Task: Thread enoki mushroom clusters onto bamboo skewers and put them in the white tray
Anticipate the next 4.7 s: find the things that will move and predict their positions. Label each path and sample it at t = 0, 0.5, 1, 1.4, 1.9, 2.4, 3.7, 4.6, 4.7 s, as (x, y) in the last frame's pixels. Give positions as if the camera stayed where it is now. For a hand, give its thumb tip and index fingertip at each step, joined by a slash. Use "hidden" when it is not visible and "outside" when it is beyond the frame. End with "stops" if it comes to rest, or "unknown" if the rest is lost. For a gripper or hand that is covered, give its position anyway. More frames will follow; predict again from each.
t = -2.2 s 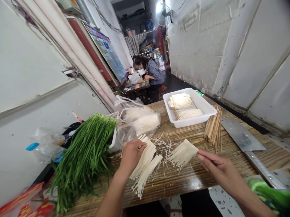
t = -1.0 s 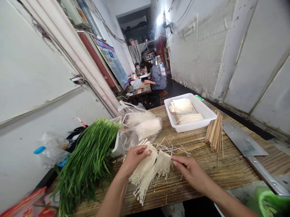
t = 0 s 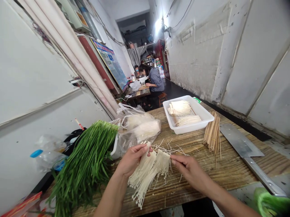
bamboo skewer with enoki mushrooms: (163, 161) (164, 160) (165, 161) (164, 161) (169, 156) (188, 148) (181, 156) (162, 163) (156, 163)
small enoki mushroom cluster: (145, 154) (146, 153) (148, 154) (155, 157) hidden hidden hidden hidden hidden
wide enoki mushroom cluster: hidden hidden hidden hidden hidden hidden (133, 155) (126, 152) (124, 151)
left hand: (149, 147)/(152, 148) (150, 147)/(153, 149) (151, 148)/(154, 150) (158, 152)/(160, 153) (149, 148)/(150, 146) (140, 148)/(140, 151) (143, 146)/(142, 148) (131, 150)/(133, 149) (128, 147)/(131, 147)
right hand: (172, 161)/(163, 157) (173, 161)/(165, 157) (175, 161)/(166, 159) (174, 162)/(166, 161) (180, 159)/(173, 156) (202, 156)/(198, 149) (195, 162)/(189, 155) (175, 167)/(169, 159) (169, 166)/(162, 159)

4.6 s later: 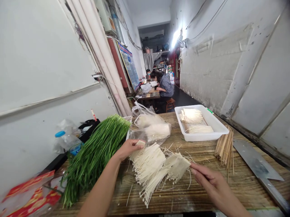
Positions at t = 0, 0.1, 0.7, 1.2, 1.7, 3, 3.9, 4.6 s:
bamboo skewer with enoki mushrooms: (178, 165) (172, 164) (170, 159) (176, 158) (177, 159) (179, 160) (181, 162) (203, 149)
wide enoki mushroom cluster: (137, 149) (137, 147) (146, 148) (152, 149) (155, 150) (165, 154) (167, 156) hidden
left hand: (144, 147)/(145, 147) (142, 143)/(144, 144) (151, 140)/(154, 140) (158, 142)/(161, 144) (162, 143)/(165, 146) (167, 144)/(169, 144) (168, 149)/(170, 148) (174, 148)/(173, 145)
right hand: (192, 171)/(185, 163) (186, 169)/(178, 161) (183, 162)/(172, 159) (189, 162)/(179, 162) (190, 163)/(179, 162) (192, 162)/(181, 159) (198, 169)/(185, 162) (218, 155)/(207, 149)

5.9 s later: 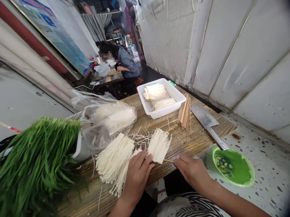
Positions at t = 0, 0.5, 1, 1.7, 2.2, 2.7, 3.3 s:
bamboo skewer with enoki mushrooms: (159, 146) (161, 130) (154, 135) (146, 138) (136, 139) (121, 145) (119, 146)
left hand: (150, 164)/(152, 156) (147, 131)/(143, 121) (142, 129)/(137, 118) (134, 130)/(134, 123) (126, 131)/(126, 127) (111, 135)/(113, 135) (105, 139)/(106, 138)
right hand: (178, 163)/(177, 167) (188, 135)/(182, 134) (180, 142)/(175, 143) (170, 142)/(167, 143) unknown

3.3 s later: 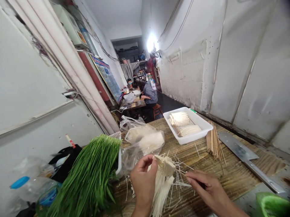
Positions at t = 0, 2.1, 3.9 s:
bamboo skewer with enoki mushrooms: (165, 166) (207, 146) (199, 139)
right hand: (188, 179)/(182, 180) (213, 139)/(211, 137) unknown

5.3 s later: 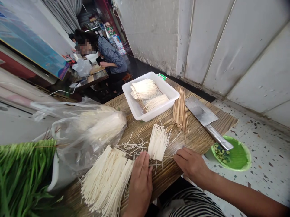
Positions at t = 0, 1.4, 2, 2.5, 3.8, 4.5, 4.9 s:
bamboo skewer with enoki mushrooms: (159, 143) (157, 142) (157, 142) (158, 142) (154, 141) (145, 160) (146, 158)
left hand: (150, 169)/(150, 155) (147, 167)/(148, 152) (157, 164)/(159, 148) (146, 167)/(151, 151) unknown
right hand: (175, 160)/(175, 161) (176, 162)/(173, 162) (176, 162)/(174, 164) (175, 161)/(175, 163) (192, 143)/(185, 146) (181, 155)/(179, 161) (179, 149)/(178, 157)

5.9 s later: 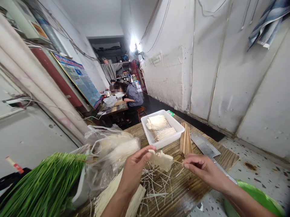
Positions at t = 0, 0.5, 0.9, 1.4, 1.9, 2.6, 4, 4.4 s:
bamboo skewer with enoki mushrooms: (161, 160) (160, 161) (155, 162) (155, 158) (152, 166) (153, 171) (176, 146) (173, 153)
left hand: (152, 154)/(153, 147) (144, 154)/(146, 148) (150, 163)/(148, 160) (147, 163)/(145, 163) (147, 168)/(145, 163) (148, 166)/(151, 163) (169, 194)/(173, 191) (165, 189)/(171, 181)
right hand: (184, 164)/(183, 171) (184, 164)/(184, 171) (180, 175)/(176, 177) (181, 180)/(174, 176) (176, 179)/(170, 175) (172, 179)/(172, 184) (196, 155)/(195, 156) (193, 160)/(191, 163)

